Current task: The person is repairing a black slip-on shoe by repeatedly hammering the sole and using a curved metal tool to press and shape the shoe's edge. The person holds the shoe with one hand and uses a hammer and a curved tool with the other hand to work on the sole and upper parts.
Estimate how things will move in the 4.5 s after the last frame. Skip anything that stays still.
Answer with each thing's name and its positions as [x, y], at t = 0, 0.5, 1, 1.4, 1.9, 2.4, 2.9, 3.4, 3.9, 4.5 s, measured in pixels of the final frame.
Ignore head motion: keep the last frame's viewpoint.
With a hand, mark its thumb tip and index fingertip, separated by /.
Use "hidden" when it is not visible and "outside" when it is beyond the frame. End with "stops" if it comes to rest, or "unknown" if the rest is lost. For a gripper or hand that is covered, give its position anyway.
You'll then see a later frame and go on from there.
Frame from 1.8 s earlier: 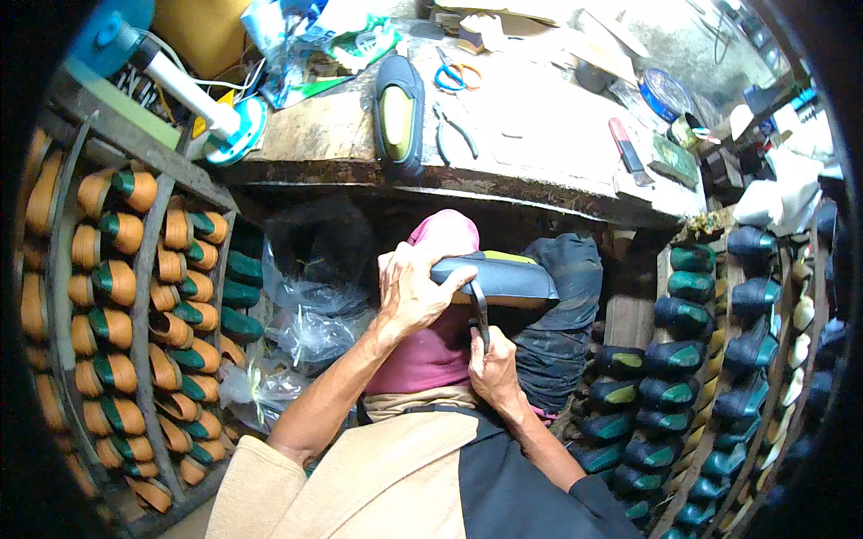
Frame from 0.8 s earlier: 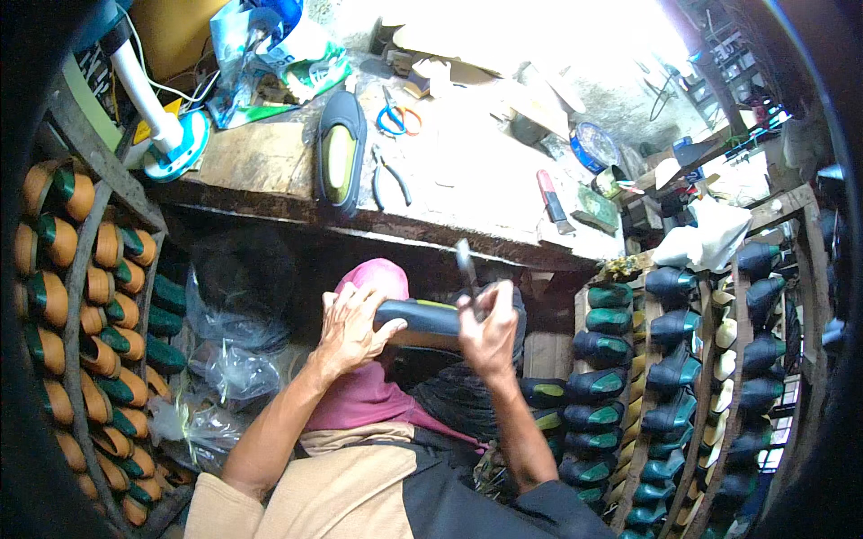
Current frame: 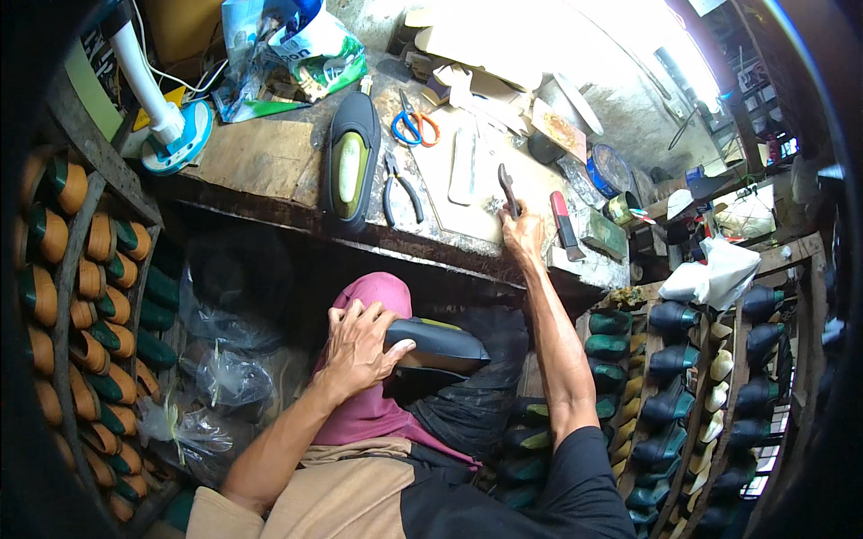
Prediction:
black slip-on shoe on green last: [426, 346] [421, 341] [420, 339] [420, 337] [434, 346] [422, 343] [416, 346] [451, 374] [416, 383] [437, 388]
curved metal lasting pincers: [510, 195] [463, 305] [457, 311] [447, 312] [430, 353] [436, 347] [465, 357] [493, 378] [502, 408] [479, 405]
left hand: [411, 346]/[396, 319] [415, 345]/[398, 319] [416, 344]/[401, 320] [414, 344]/[400, 318] [411, 345]/[398, 320] [406, 344]/[394, 318] [374, 359]/[383, 319] [478, 353]/[468, 292] [442, 377]/[426, 322] [429, 393]/[429, 340]
right hand: [502, 212]/[508, 207] [446, 327]/[446, 326] [430, 336]/[433, 338] [424, 338]/[428, 339] [418, 371]/[419, 374] [417, 370]/[425, 371] [446, 381]/[445, 388] [472, 388]/[465, 395] [482, 418]/[489, 421] [478, 430]/[469, 428]

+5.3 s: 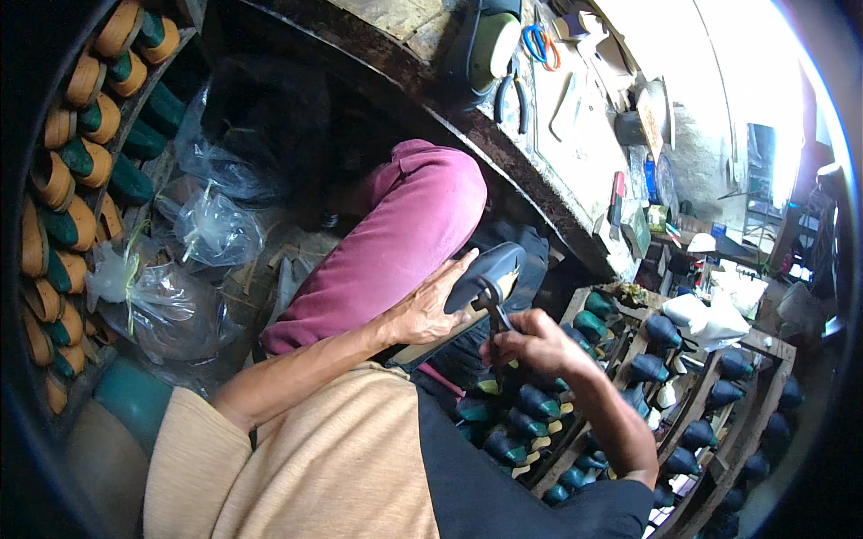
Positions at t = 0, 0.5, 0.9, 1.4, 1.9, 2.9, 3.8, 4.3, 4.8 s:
black slip-on shoe on green last: [462, 300] [463, 304] [464, 302] [456, 298] [465, 293] [461, 289] [459, 288] [449, 283] [447, 278]
curved metal lasting pincers: [496, 314] [493, 298] [501, 304] [495, 297] [497, 294] [487, 297] [482, 279] [595, 172] [583, 150]
left hand: [466, 317]/[472, 249] [464, 309]/[474, 246] [478, 305]/[484, 252] [470, 300]/[474, 248] [463, 300]/[477, 243] [478, 291]/[460, 252] [471, 286]/[454, 258] [469, 279]/[450, 252] [468, 275]/[450, 248]
right hand: [497, 340]/[499, 343] [508, 323]/[516, 325] [499, 326]/[513, 350] [500, 321]/[520, 334] [504, 313]/[528, 322] [489, 310]/[512, 308] [487, 299]/[503, 309] [575, 185]/[578, 181] [575, 162]/[580, 158]

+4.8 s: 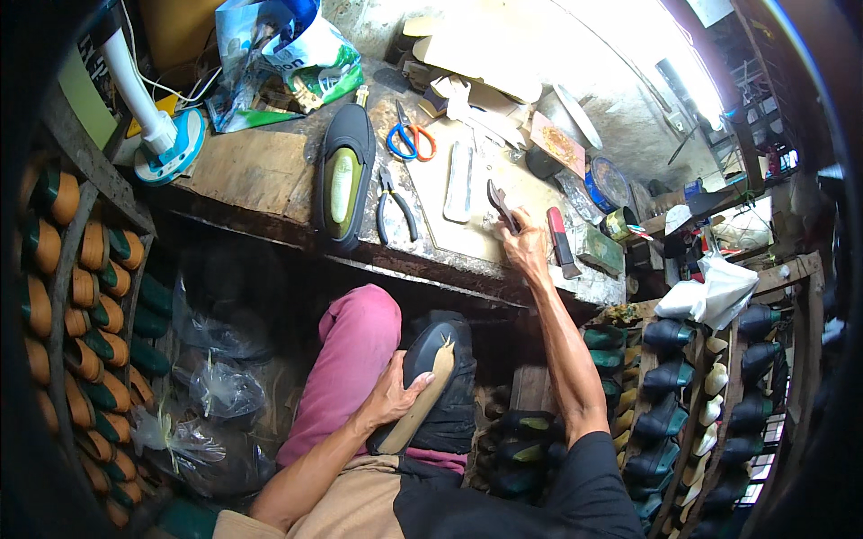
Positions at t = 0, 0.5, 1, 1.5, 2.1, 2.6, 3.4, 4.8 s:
black slip-on shoe on green last: [417, 384] [425, 390] [430, 388] [431, 393] [430, 394] [432, 396] [425, 392] [412, 377]
curved metal lasting pincers: [503, 210] [476, 214] [472, 356] [466, 360] [463, 372] [451, 397] [499, 398] [536, 261]
left hand: [431, 376]/[413, 356] [439, 384]/[419, 361] [442, 387]/[422, 364] [441, 390]/[425, 361] [441, 388]/[422, 362] [443, 386]/[422, 360] [443, 393]/[424, 350] [410, 384]/[411, 357]
right hand: [499, 226]/[503, 219] [493, 232]/[494, 220] [448, 373]/[448, 375] [444, 376]/[445, 377] [448, 387]/[447, 384] [454, 415]/[460, 411] [482, 401]/[479, 408] [432, 369]/[427, 351]

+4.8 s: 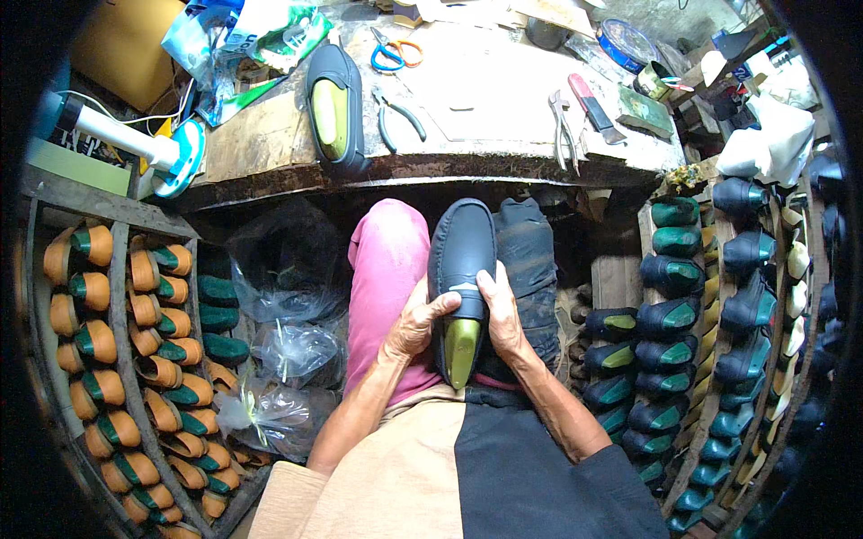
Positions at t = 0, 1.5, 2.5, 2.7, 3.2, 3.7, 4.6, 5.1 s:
black slip-on shoe on green last: [462, 286] [466, 290] [480, 302] [477, 301] [467, 299] [443, 298] [473, 268] [467, 277]
wooden-handled cobbler's hammer: hidden hidden [562, 211] [542, 208] [558, 267] [612, 263] [566, 281] [595, 306]
left hand: [457, 292]/[461, 265] [477, 260]/[462, 250] [501, 269]/[476, 263] [496, 265]/[476, 260] [446, 241]/[471, 240] [469, 275]/[462, 262] [490, 306]/[486, 218] [509, 285]/[474, 248]
right hand: [480, 271]/[477, 255] [513, 223]/[517, 231] [563, 242]/[584, 240] [551, 229]/[578, 221] [541, 285]/[556, 268] [589, 280]/[583, 279] [554, 299]/[556, 316] [581, 319]/[590, 305]

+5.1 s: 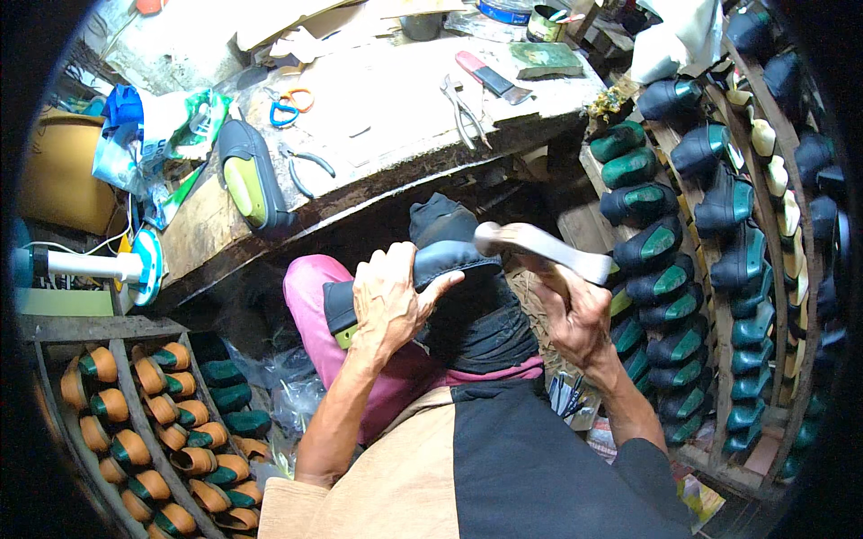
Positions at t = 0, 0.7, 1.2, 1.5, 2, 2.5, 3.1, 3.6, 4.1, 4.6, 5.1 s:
black slip-on shoe on green last: [415, 286] [436, 354] [401, 324] [386, 320] [366, 329] [361, 328] [395, 315] [369, 337] [426, 352] [385, 342] [384, 327]
curved metal lasting pincers: [461, 110] [461, 110] [461, 110] [461, 110] [461, 110] [461, 110] [461, 107] [471, 168] [469, 285] [476, 282] [424, 368]
wooden-handled cobbler's hammer: [546, 269] [558, 278] [520, 289] [509, 284] [513, 274] hidden hidden hidden hidden hidden hidden
left hand: [457, 279]/[413, 257] [468, 376]/[459, 324] [450, 324]/[430, 285] [448, 321]/[426, 279] [326, 337]/[281, 291] [331, 339]/[291, 314] [372, 312]/[336, 292] [393, 343]/[319, 303] [455, 396]/[443, 344] [392, 361]/[372, 337] [362, 345]/[335, 313]
right hand: [535, 287]/[542, 270] [550, 296]/[552, 309] [526, 307]/[548, 291] [516, 302]/[525, 295] [512, 282]/[514, 284] [495, 210]/[498, 202] [463, 126]/[487, 100] [489, 194]/[488, 194] [463, 306]/[470, 311] [473, 294]/[479, 306] [449, 390]/[467, 381]

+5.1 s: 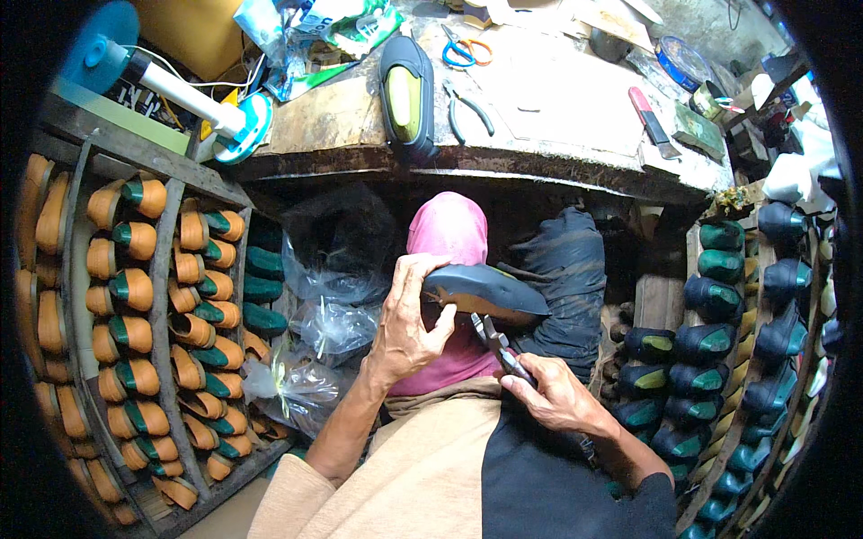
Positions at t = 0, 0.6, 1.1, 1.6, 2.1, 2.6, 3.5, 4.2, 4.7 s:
curved metal lasting pincers: [502, 349] [499, 329] [489, 330] [496, 333] [499, 333] [488, 340] [522, 191] [540, 79] [499, 231]
left hand: [450, 300]/[444, 258] [454, 302]/[444, 260] [459, 309]/[443, 277] [470, 309]/[431, 273] [472, 304]/[440, 269] [468, 298]/[448, 288] [471, 302]/[445, 287] [476, 293]/[449, 280] [482, 294]/[451, 274]
right hand: [505, 381]/[522, 381] [504, 356]/[527, 363] [514, 361]/[537, 363] [503, 373]/[517, 363] [512, 369]/[521, 356] [508, 364]/[512, 352] [551, 238]/[553, 231] [559, 105]/[565, 99] [510, 263]/[509, 261]

